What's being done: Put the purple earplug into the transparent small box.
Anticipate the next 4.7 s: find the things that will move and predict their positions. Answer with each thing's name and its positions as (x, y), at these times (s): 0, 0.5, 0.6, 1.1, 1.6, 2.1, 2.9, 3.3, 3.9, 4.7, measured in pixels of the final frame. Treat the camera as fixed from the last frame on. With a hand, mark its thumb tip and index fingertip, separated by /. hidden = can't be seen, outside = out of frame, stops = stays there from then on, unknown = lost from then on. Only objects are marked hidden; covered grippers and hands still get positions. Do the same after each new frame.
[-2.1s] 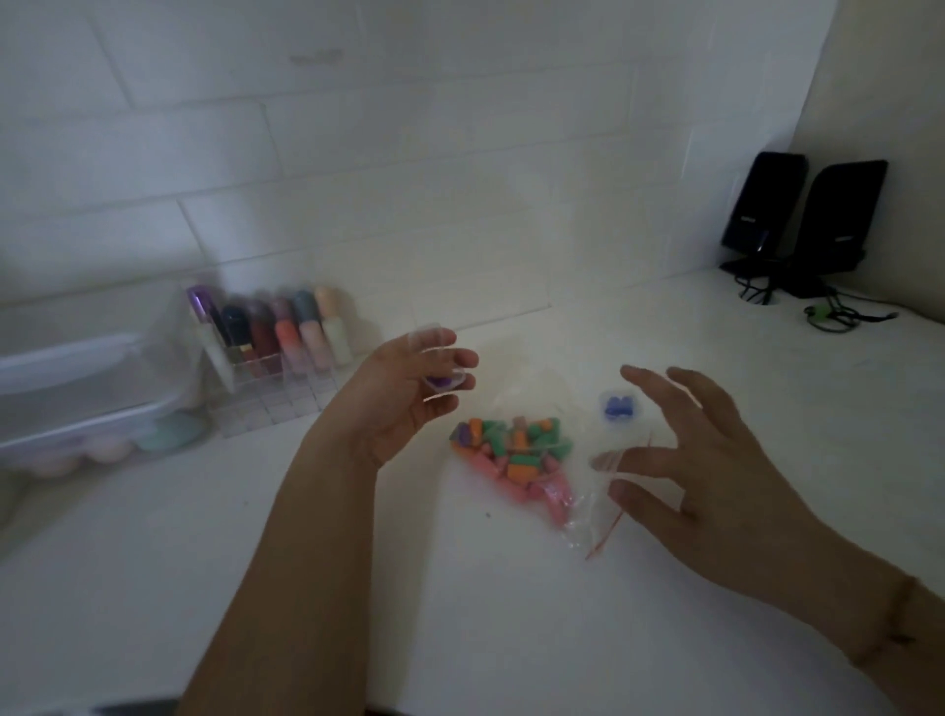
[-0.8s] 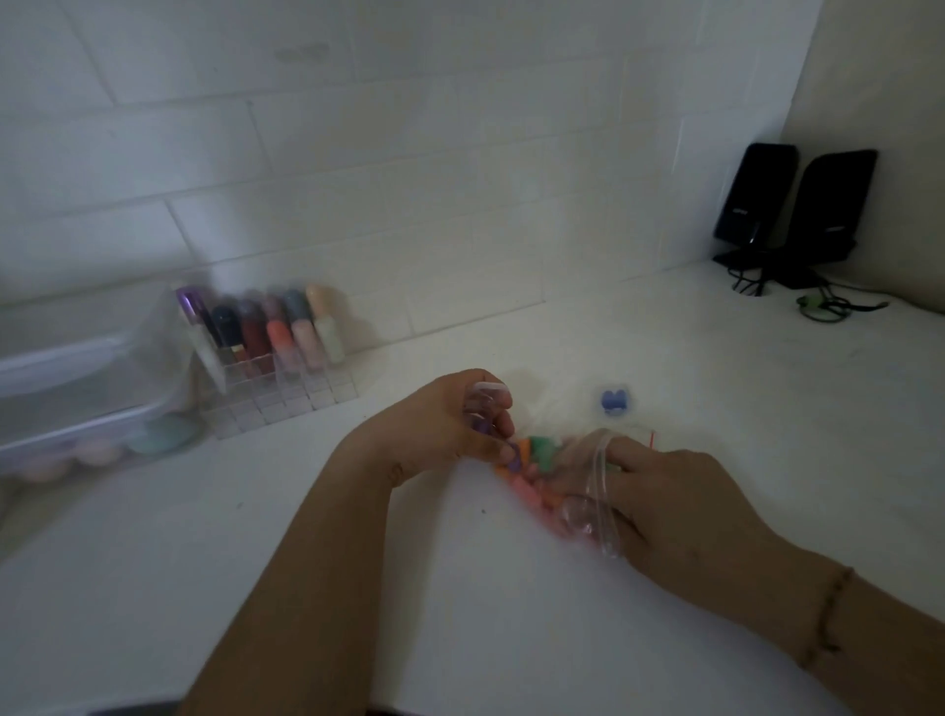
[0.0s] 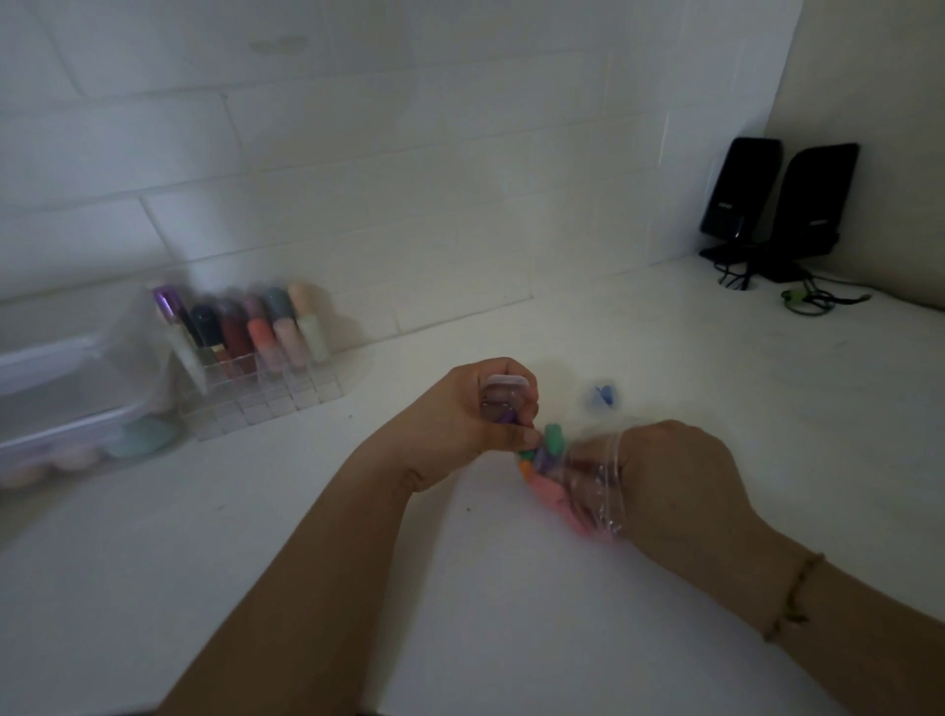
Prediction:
clear zip bag of earplugs: (569, 480) (564, 456) (549, 449) (562, 446) (562, 446) (562, 446) (562, 446) (562, 446) (593, 456) (631, 462)
small clear box with purple earplugs: (505, 399) (466, 385) (451, 378) (513, 372) (606, 409) (601, 399) (595, 409) (620, 428) (656, 400) (643, 389)
purple earplug: (546, 459) (576, 441) (587, 434) (660, 382) (638, 388) (619, 412) (601, 408) (625, 429) (656, 402) (651, 389)
left hand: (537, 451)/(529, 415) (498, 428)/(488, 393) (483, 419)/(474, 387) (495, 309)/(528, 334) (579, 352)/(623, 367) (586, 360)/(620, 363) (601, 382)/(626, 349) (641, 461)/(618, 301) (618, 549)/(630, 376) (655, 531)/(658, 394)
right hand: (559, 484)/(572, 467) (578, 451)/(567, 422) (593, 448)/(588, 426) (664, 401)/(673, 383) (631, 409)/(629, 382) (606, 420)/(606, 400) (651, 391)/(637, 382) (629, 429)/(617, 417) (656, 384)/(654, 383) (746, 382)/(761, 348)

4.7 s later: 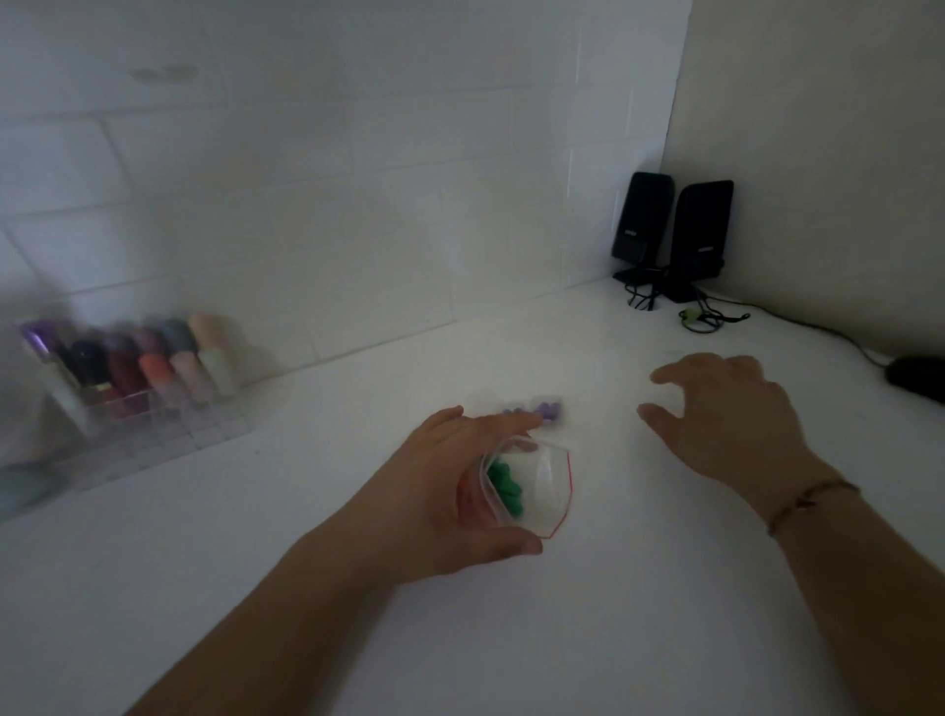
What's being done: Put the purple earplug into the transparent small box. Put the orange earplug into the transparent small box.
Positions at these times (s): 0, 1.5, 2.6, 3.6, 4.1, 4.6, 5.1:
clear zip bag of earplugs: (517, 487) (495, 514) (495, 514) (449, 501) (458, 500) (443, 520) (443, 520)
small clear hinged box: hidden (672, 386) (487, 412) (363, 386) (367, 387) (420, 395) (476, 413)
orange earplug: hidden hidden hidden hidden (466, 487) (537, 449) (479, 438)
left hand: (543, 553)/(544, 419) (485, 425)/(499, 412) (486, 406)/(502, 391) (354, 359)/(393, 364) (355, 360)/(398, 366) (406, 370)/(450, 379) (475, 395)/(517, 408)
right hand: (638, 400)/(652, 367) (653, 393)/(652, 359) (523, 410)/(524, 423) (506, 535)/(471, 515) (532, 570)/(472, 525) (523, 475)/(535, 459) (472, 444)/(454, 425)

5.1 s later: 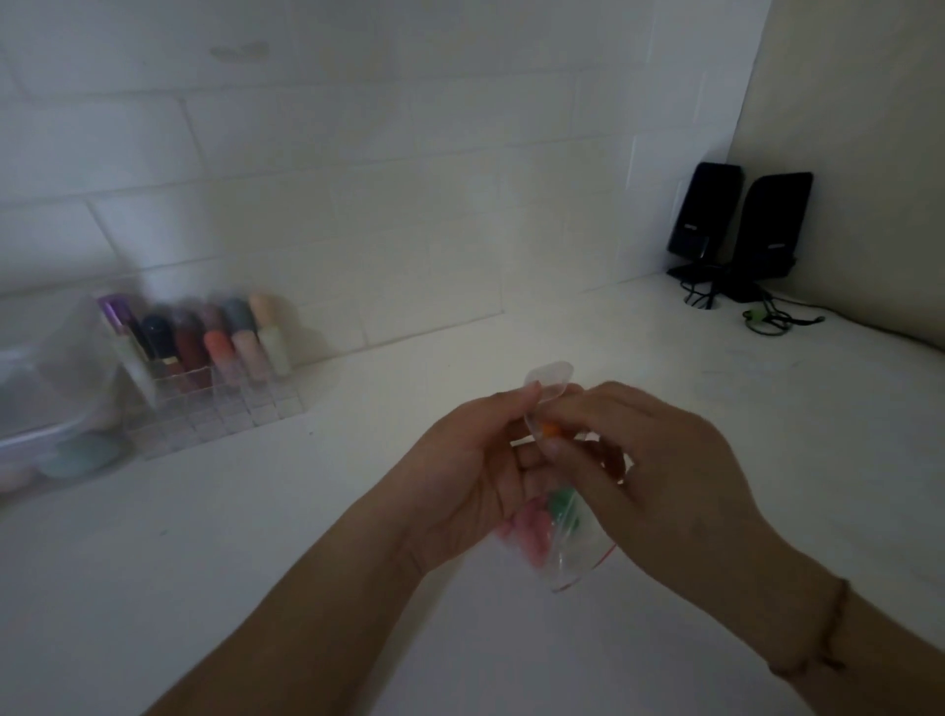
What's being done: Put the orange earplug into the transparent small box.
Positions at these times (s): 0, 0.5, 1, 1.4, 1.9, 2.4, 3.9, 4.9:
clear zip bag of earplugs: (549, 528) (549, 528) (527, 500) (526, 498) (551, 498) (580, 533) stops
small clear hinged box: (548, 406) (479, 388) (464, 397) (466, 400) (468, 395) (510, 402) (573, 454) (646, 413)
orange earplug: (552, 431) (476, 391) (459, 402) (466, 404) (464, 400) (504, 405) (567, 458) (640, 413)
orange earplug: hidden hidden hidden hidden (559, 474) (646, 509) (580, 457) (654, 414)
left hand: (552, 387)/(589, 403) (474, 352)/(505, 363) (461, 365)/(484, 378) (465, 365)/(488, 380) (459, 363)/(487, 376) (497, 365)/(541, 382) (580, 487)/(575, 361) (668, 517)/(658, 444)
right hand: (545, 437)/(526, 416) (631, 502)/(633, 512) (559, 516)/(523, 488) (558, 516)/(513, 457) (587, 503)/(569, 471) (694, 529)/(666, 501) (577, 471)/(584, 451) (769, 350)/(756, 344)

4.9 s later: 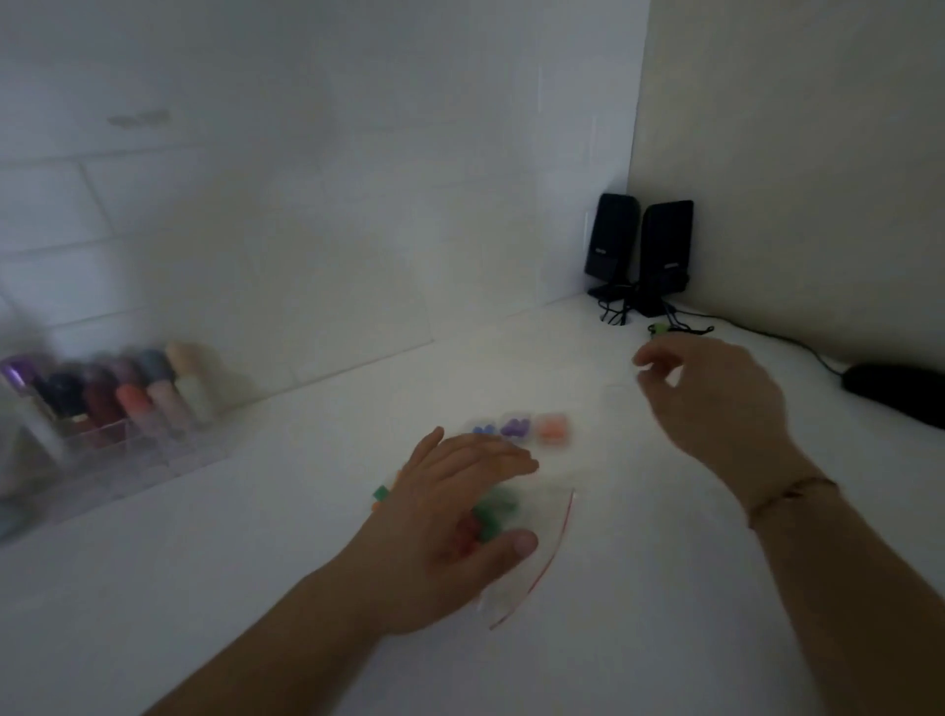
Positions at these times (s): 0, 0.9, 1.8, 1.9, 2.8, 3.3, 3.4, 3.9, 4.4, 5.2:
clear zip bag of earplugs: (509, 531) (509, 531) (509, 531) (509, 531) (509, 531) (509, 531) (509, 531) (459, 535) (469, 530) (449, 503)
small clear hinged box: hidden (644, 392) (483, 423) (478, 427) (486, 425) (474, 433) (406, 395) (384, 417) (419, 436) (390, 413)
left hand: (536, 526)/(537, 460) (632, 392)/(635, 372) (470, 412)/(496, 410) (473, 422)/(488, 408) (472, 407)/(496, 379) (479, 459)/(495, 374) (419, 392)/(434, 352) (408, 427)/(400, 427) (446, 463)/(439, 448) (416, 421)/(416, 419)
right hand: (644, 364)/(635, 360) (662, 387)/(657, 361) (501, 424)/(495, 411) (496, 427)/(489, 415) (507, 415)/(510, 423) (499, 420)/(491, 388) (510, 424)/(502, 418) (500, 579)/(450, 525) (481, 525)/(423, 468) (492, 515)/(484, 485)

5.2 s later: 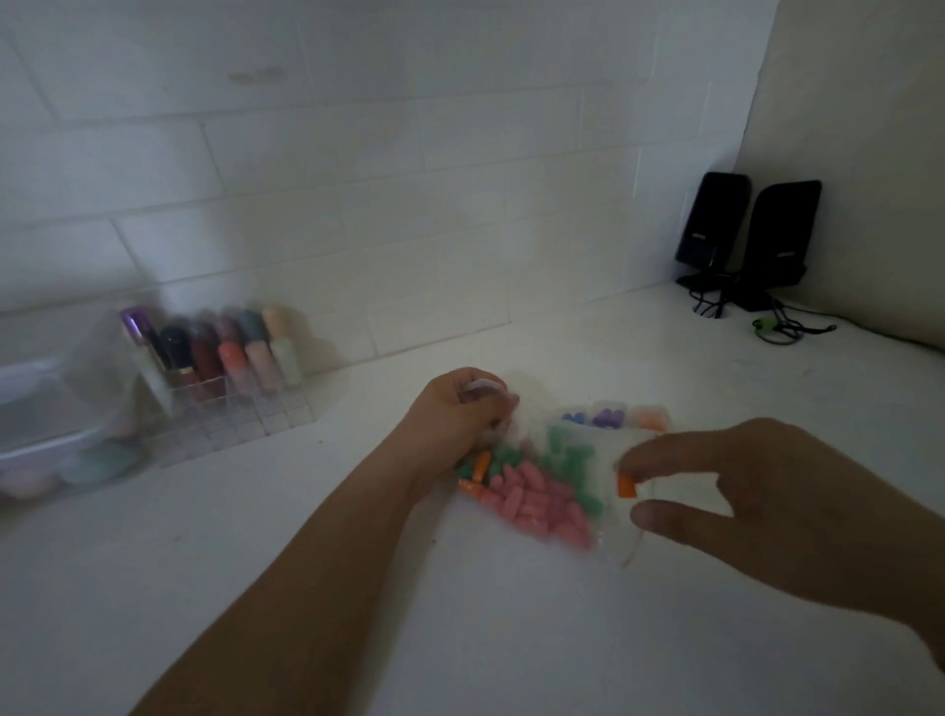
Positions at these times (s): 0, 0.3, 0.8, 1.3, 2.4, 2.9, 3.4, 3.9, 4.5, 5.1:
clear zip bag of earplugs: (549, 490) (573, 503) (573, 503) (573, 503) (569, 494) (568, 497) (565, 496) (602, 504) (642, 530) (642, 530)
small clear hinged box: (484, 391) (527, 406) (579, 416) (474, 376) (501, 406) (513, 408) (512, 410) (503, 417) (556, 418) (583, 435)
orange earplug: (626, 483) (613, 422) (585, 422) (484, 376) hidden hidden hidden (515, 426) (545, 429) (571, 444)
orange earplug: hidden hidden hidden hidden (524, 481) (549, 490) (577, 499) (607, 509) (651, 400) (597, 439)
left hand: (511, 402)/(511, 400) (542, 345)/(562, 363) (578, 368)/(622, 386) (474, 324)/(495, 337) (514, 452)/(525, 393) (523, 457)/(535, 397) (524, 458)/(536, 396) (528, 409)/(519, 383) (548, 366)/(591, 375) (589, 390)/(626, 386)
right hand: (624, 510)/(606, 475) (606, 446)/(596, 425) (583, 439)/(581, 428) (667, 457)/(670, 480) (577, 503)/(545, 479) (556, 497)/(552, 495) (578, 510)/(573, 507) (606, 514)/(585, 505) (645, 441)/(652, 426) (614, 437)/(600, 428)

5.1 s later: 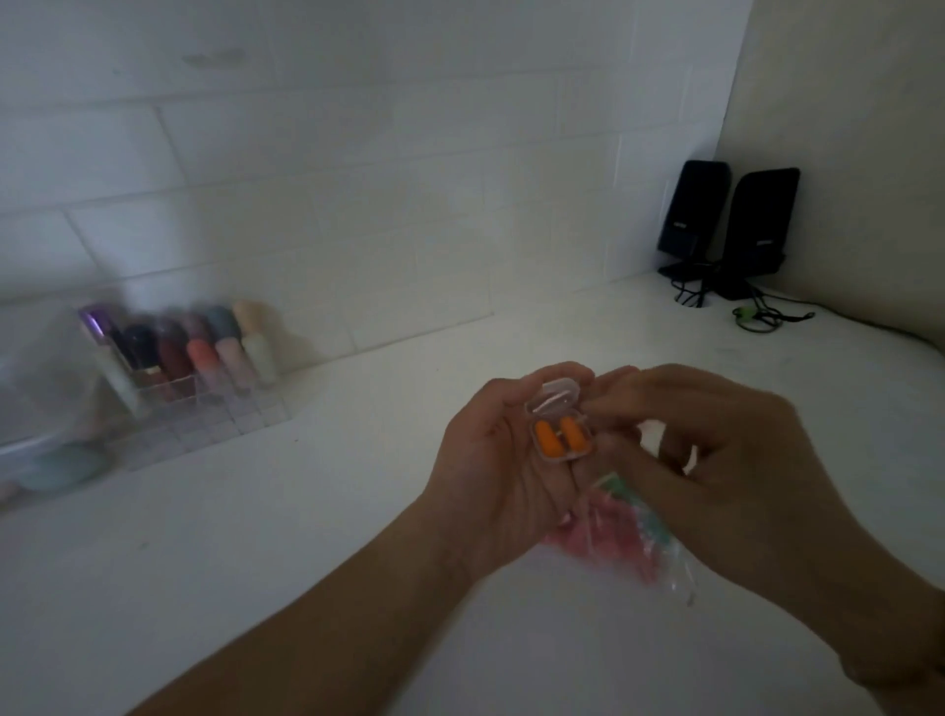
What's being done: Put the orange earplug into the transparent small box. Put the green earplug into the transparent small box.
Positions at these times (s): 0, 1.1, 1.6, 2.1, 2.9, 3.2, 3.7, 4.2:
clear zip bag of earplugs: (613, 534) (650, 531) (578, 491) (551, 483) stops
small clear hinged box: (560, 430) (690, 386) (671, 413) (671, 413) (670, 412) hidden hidden hidden
orange earplug: (548, 438) (681, 388) (664, 414) (664, 414) (663, 413) hidden hidden hidden
orange earplug: (573, 434) (695, 386) (677, 414) (678, 413) (679, 412) hidden hidden hidden
small clear hinged box: hidden hidden hidden hidden hidden (817, 340) (575, 395) (537, 402)
left hand: (564, 384)/(603, 379) (664, 604)/(662, 448) (586, 545)/(578, 417) (765, 443)/(801, 403) (855, 429)/(863, 415) (820, 342)/(816, 329) (580, 392)/(599, 386) (542, 407)/(559, 402)
right hand: (590, 431)/(576, 422) (690, 373)/(691, 371) (681, 380)/(692, 388) (904, 334)/(891, 341) (925, 324)/(904, 334) (861, 297)/(849, 296) (612, 400)/(605, 373) (574, 405)/(575, 411)

